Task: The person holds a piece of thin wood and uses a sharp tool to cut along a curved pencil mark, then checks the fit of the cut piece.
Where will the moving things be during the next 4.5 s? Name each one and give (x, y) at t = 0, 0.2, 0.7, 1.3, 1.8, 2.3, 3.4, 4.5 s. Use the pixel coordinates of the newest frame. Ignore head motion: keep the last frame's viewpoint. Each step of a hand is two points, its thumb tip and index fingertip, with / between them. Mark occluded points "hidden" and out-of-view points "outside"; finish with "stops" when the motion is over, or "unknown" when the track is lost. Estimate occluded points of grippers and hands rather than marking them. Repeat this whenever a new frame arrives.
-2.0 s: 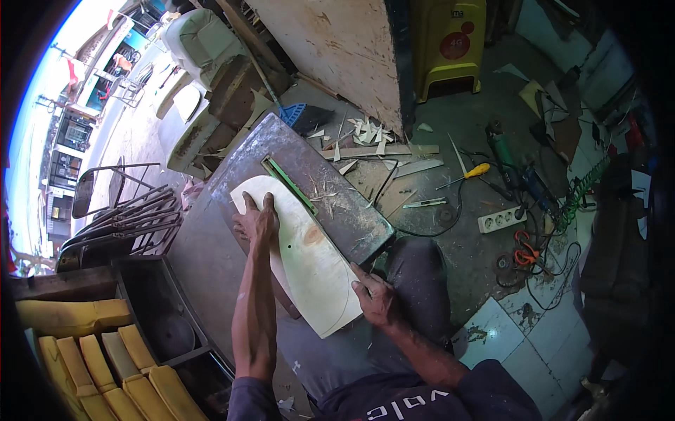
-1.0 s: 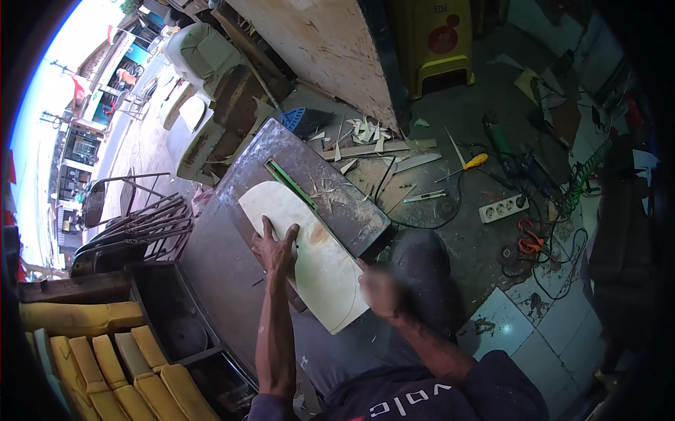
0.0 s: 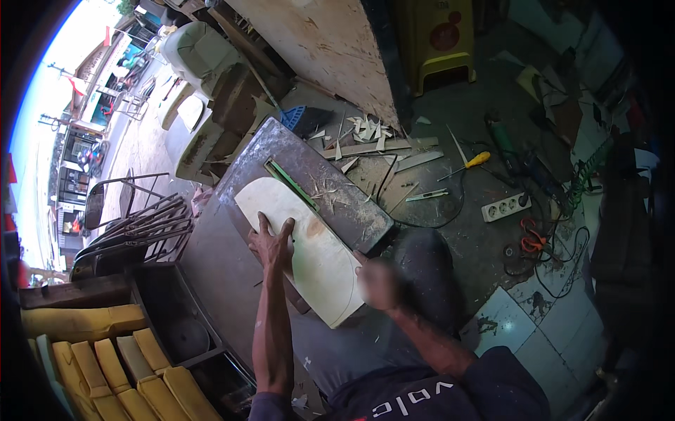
pale curved plywood panel: (303, 252) (302, 250) (300, 248) (298, 247) (300, 245) (298, 243) (292, 238) (284, 227)
right hand: (359, 270)/(358, 252) (358, 268)/(357, 250) (356, 264)/(356, 247) (352, 290)/(349, 261) (360, 301)/(340, 290) (357, 299)/(338, 287) (351, 292)/(332, 280) (337, 277)/(319, 265)

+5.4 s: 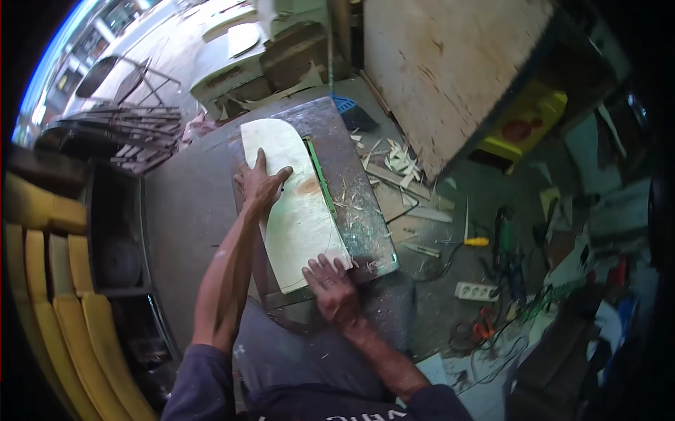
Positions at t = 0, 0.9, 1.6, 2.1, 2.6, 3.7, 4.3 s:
pale curved plywood panel: (294, 205) (297, 201) (293, 198) (294, 195) (292, 195) (290, 191) (289, 186)
left hand: (292, 172)/(262, 151) (295, 169)/(263, 150) (290, 165)/(259, 147) (288, 161)/(256, 145) (285, 161)/(254, 146) (283, 156)/(254, 140) (283, 151)/(255, 136)
right hand: (318, 288)/(306, 269) (322, 284)/(307, 269) (323, 276)/(306, 262) (329, 272)/(308, 257) (329, 271)/(310, 257) (318, 262)/(305, 249) (305, 267)/(296, 248)

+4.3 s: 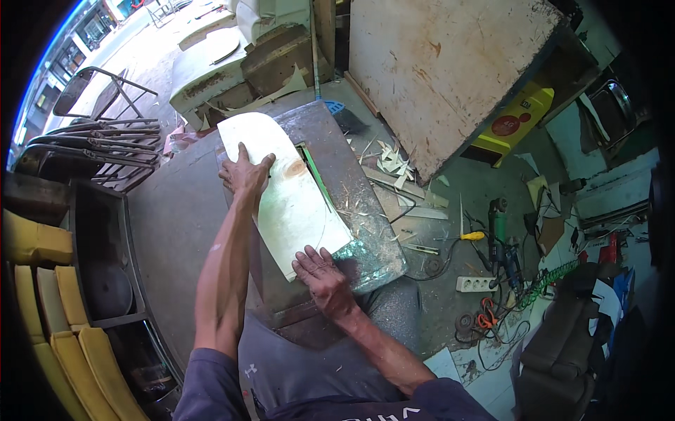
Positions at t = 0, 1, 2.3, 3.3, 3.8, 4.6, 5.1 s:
pale curved plywood panel: (283, 195) (283, 194) (261, 320) (193, 330) (151, 323) (177, 284) (179, 273)
left hand: (273, 158)/(242, 144) (271, 162)/(242, 147) (225, 314)/(229, 306) (145, 338)/(154, 319) (130, 365)/(119, 347) (152, 311)/(143, 288) (143, 295)/(140, 269)
right hand: (309, 279)/(297, 260) (333, 252)/(339, 239) (374, 320)/(373, 315) (415, 299)/(419, 284) (392, 351)/(388, 357) (367, 356)/(367, 362) (273, 330)/(274, 289)

